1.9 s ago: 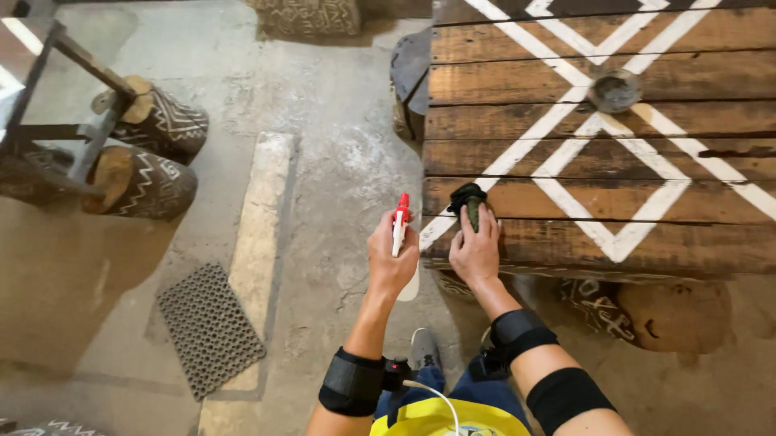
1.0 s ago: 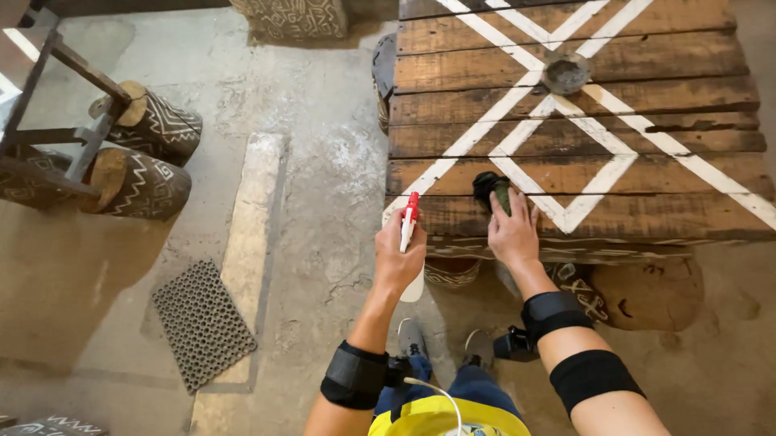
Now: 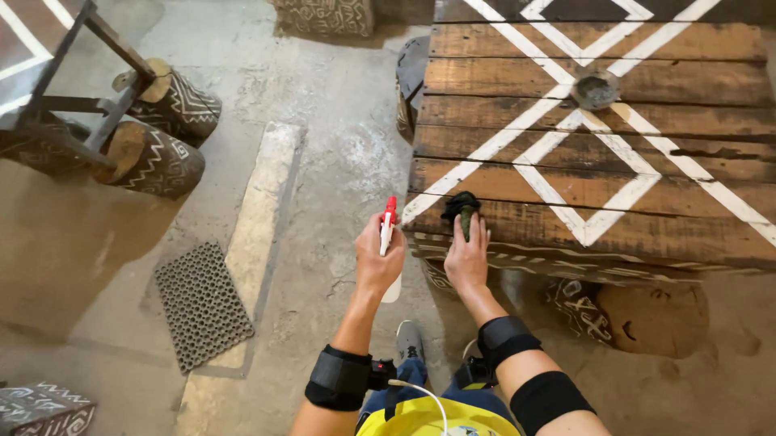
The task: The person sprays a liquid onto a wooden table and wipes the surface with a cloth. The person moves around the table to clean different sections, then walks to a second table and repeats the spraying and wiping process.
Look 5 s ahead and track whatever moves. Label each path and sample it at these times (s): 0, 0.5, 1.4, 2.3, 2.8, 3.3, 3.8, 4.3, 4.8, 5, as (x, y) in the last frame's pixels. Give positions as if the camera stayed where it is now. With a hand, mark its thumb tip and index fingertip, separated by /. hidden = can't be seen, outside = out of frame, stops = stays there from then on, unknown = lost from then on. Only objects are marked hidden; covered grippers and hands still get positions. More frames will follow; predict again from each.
white spray bottle with red nozzle: (387, 230) (364, 218) (571, 144) (576, 115) (525, 106) (512, 109) (553, 109) (571, 114) (547, 117) (518, 122)
dark green cloth: (462, 210) (412, 216) (614, 144) (616, 119) (560, 124) (523, 116) (548, 119) (625, 122) (625, 124) (575, 123)
left hand: (395, 228)/(394, 217) (370, 216)/(369, 204) (581, 144)/(580, 131) (584, 114)/(583, 103) (534, 106)/(534, 95) (521, 109)/(520, 97) (563, 108)/(563, 96) (581, 114)/(580, 102) (555, 117)/(552, 105) (527, 122)/(525, 109)
right hand: (455, 240)/(459, 216) (422, 246)/(417, 217) (614, 164)/(627, 137) (594, 142)/(614, 117) (534, 143)/(558, 125) (515, 140)/(521, 113) (546, 141)/(549, 120) (615, 142)/(627, 118) (603, 140)/(625, 123) (554, 144)/(574, 122)

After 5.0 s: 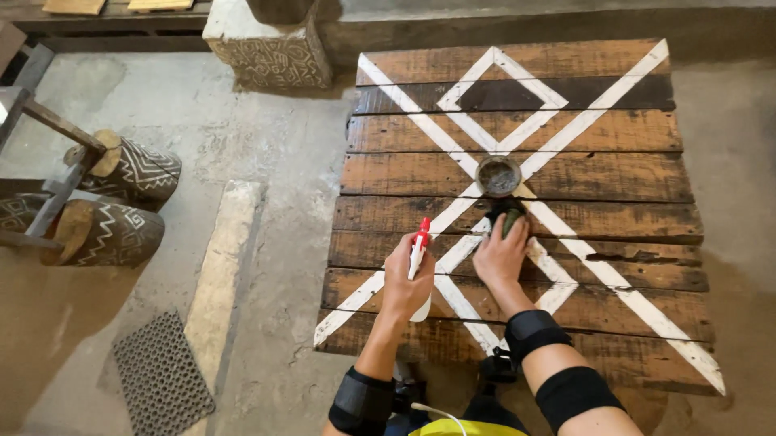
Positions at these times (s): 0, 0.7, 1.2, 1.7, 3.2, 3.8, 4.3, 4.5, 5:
white spray bottle with red nozzle: (418, 252) (430, 257) (510, 265) (473, 276) (513, 341) (442, 375) (386, 382) (390, 385) (447, 391)
dark green cloth: (506, 214) (454, 231) (556, 226) (560, 243) (575, 281) (559, 288) (450, 285) (417, 301) (511, 316)
left hand: (427, 251)/(424, 237) (439, 257)/(440, 242) (519, 265)/(522, 250) (483, 275)/(481, 262) (528, 340)/(522, 326) (452, 376)/(449, 361) (394, 382)/(391, 364) (402, 384)/(401, 365) (458, 390)/(456, 375)
right hand: (486, 236)/(505, 213) (455, 258)/(453, 232) (550, 253)/(557, 228) (539, 267)/(557, 244) (569, 310)/(576, 282) (541, 313)/(555, 289) (444, 312)/(450, 285) (417, 331)/(416, 303) (510, 345)/(513, 316)

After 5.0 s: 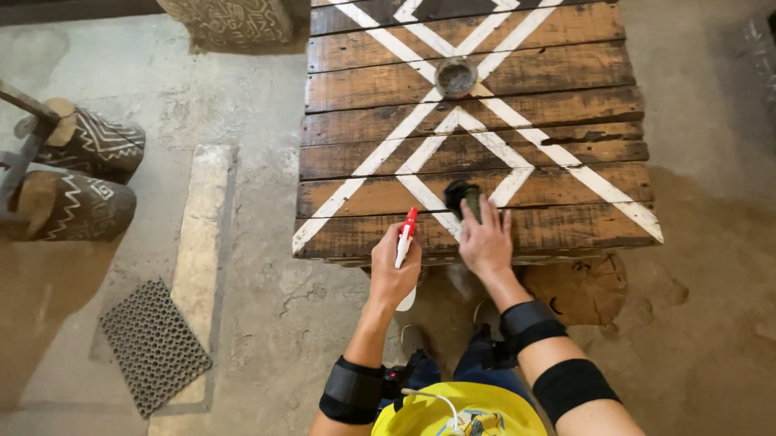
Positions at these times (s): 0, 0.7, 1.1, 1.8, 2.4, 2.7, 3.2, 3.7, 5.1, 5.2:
white spray bottle with red nozzle: (405, 242) (404, 248) (366, 249) (411, 223) (500, 203) (498, 197) (520, 179) (576, 171) (579, 118) (586, 122)
dark green cloth: (463, 199) (513, 213) (423, 216) (466, 209) (504, 194) (502, 190) (547, 172) (572, 174) (591, 137) (604, 137)
left hand: (414, 240)/(412, 228) (413, 246)/(410, 233) (374, 248)/(371, 235) (420, 222)/(417, 209) (511, 201)/(505, 187) (509, 193)/(505, 183) (531, 177)/(527, 165) (588, 167)/(581, 161) (608, 116)/(578, 126) (618, 122)/(583, 128)
right hand: (464, 224)/(466, 199) (495, 237)/(511, 217) (413, 247)/(422, 221) (480, 217)/(483, 190) (507, 224)/(509, 183) (512, 216)/(511, 184) (550, 177)/(560, 167) (575, 173)/(590, 164) (599, 136)/(610, 130) (612, 134)/(625, 128)

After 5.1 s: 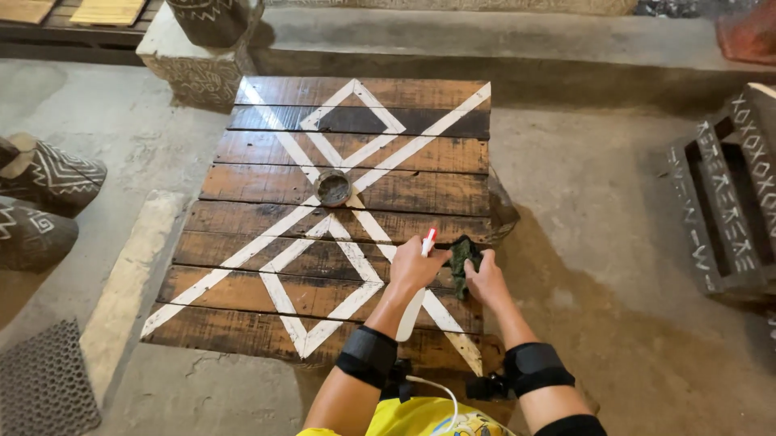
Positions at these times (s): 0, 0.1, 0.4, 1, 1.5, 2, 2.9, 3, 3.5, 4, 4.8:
white spray bottle with red nozzle: (424, 251) (429, 256) (432, 289) (427, 396) (416, 428) (444, 349) (392, 231) (384, 224) (353, 202) (338, 201) (387, 185)
dark green cloth: (463, 259) (474, 261) (494, 261) (504, 318) (490, 341) (477, 298) (432, 233) (429, 227) (401, 197) (371, 182) (427, 175)
left hand: (449, 254)/(426, 257) (455, 262)/(428, 261) (459, 297)/(433, 289) (459, 405)/(426, 405) (447, 431)/(424, 414) (464, 345)/(450, 338) (408, 226)/(398, 221) (399, 220)/(390, 216) (364, 194)/(359, 188) (349, 189)/(345, 188) (400, 176)/(398, 174)
right hand: (467, 261)/(483, 254) (479, 261)/(496, 255) (497, 260)/(514, 254) (508, 317)/(525, 311) (494, 345)/(514, 335) (481, 299)/(486, 286) (432, 229)/(441, 223) (428, 223)/(436, 218) (382, 221)/(398, 194) (360, 210)/(364, 185) (421, 202)/(425, 176)

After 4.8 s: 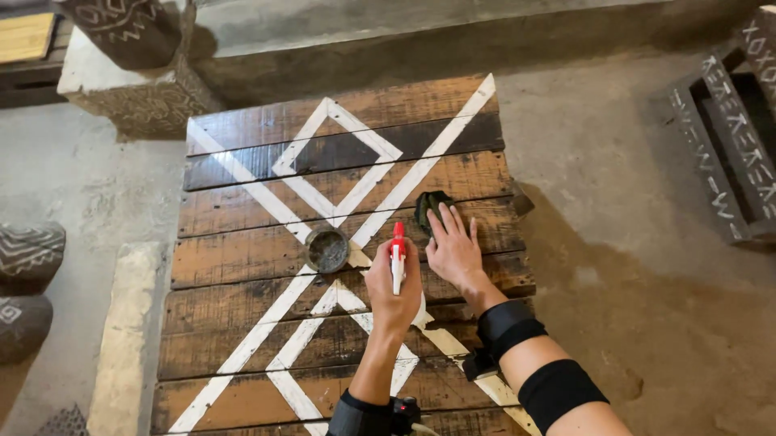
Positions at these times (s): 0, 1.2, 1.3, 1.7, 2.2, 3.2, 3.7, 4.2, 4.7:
white spray bottle with red nozzle: (398, 262) (351, 298) (347, 302) (349, 318) (428, 358) (373, 364) (336, 369) (408, 386) (449, 400)
dark green cloth: (434, 210) (454, 218) (433, 220) (377, 250) (466, 249) (445, 267) (371, 286) (442, 280) (509, 280)
left hand: (413, 247)/(408, 243) (362, 281)/(358, 276) (357, 285)/(352, 280) (361, 302)/(356, 298) (439, 338)/(431, 333) (382, 346)/(375, 342) (348, 351)/(346, 347) (420, 366)/(414, 363) (462, 378)/(456, 375)
right hand: (432, 244)/(432, 210) (439, 246)/(452, 218) (423, 250)/(431, 220) (381, 282)/(372, 252) (465, 281)/(467, 248) (434, 304)/(439, 269) (358, 315)/(364, 282) (439, 321)/(442, 280) (501, 321)/(512, 282)

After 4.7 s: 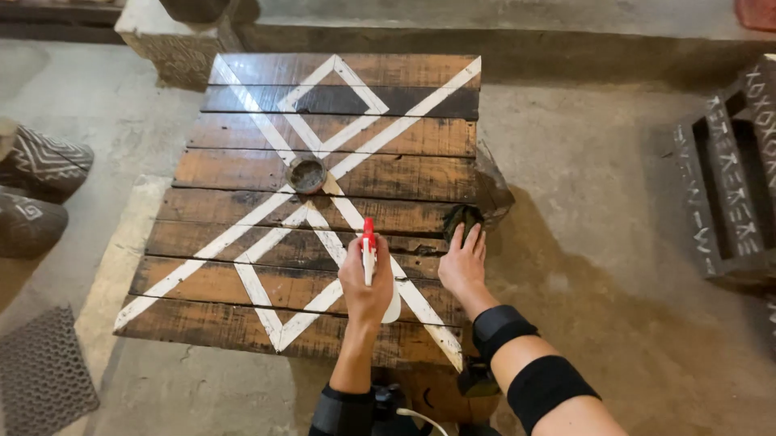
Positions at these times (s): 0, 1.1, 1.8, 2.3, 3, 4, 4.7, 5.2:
white spray bottle with red nozzle: (369, 256) (251, 268) (367, 274) (379, 281) (266, 275) (331, 291) (288, 294) (225, 316)
dark green cloth: (462, 222) (316, 236) (441, 240) (439, 250) (383, 240) (431, 251) (402, 260) (324, 263)
left hand: (382, 240)/(379, 240) (262, 254)/(259, 246) (380, 261)/(377, 259) (392, 266)/(388, 265) (278, 260)/(276, 257) (343, 277)/(340, 273) (299, 280)/(297, 275) (235, 302)/(235, 296)
right hand: (449, 255)/(465, 224) (312, 268)/(315, 241) (443, 258)/(450, 239) (421, 272)/(454, 236) (354, 264)/(379, 232) (436, 272)/(441, 241) (384, 288)/(399, 259) (308, 298)/(313, 267)

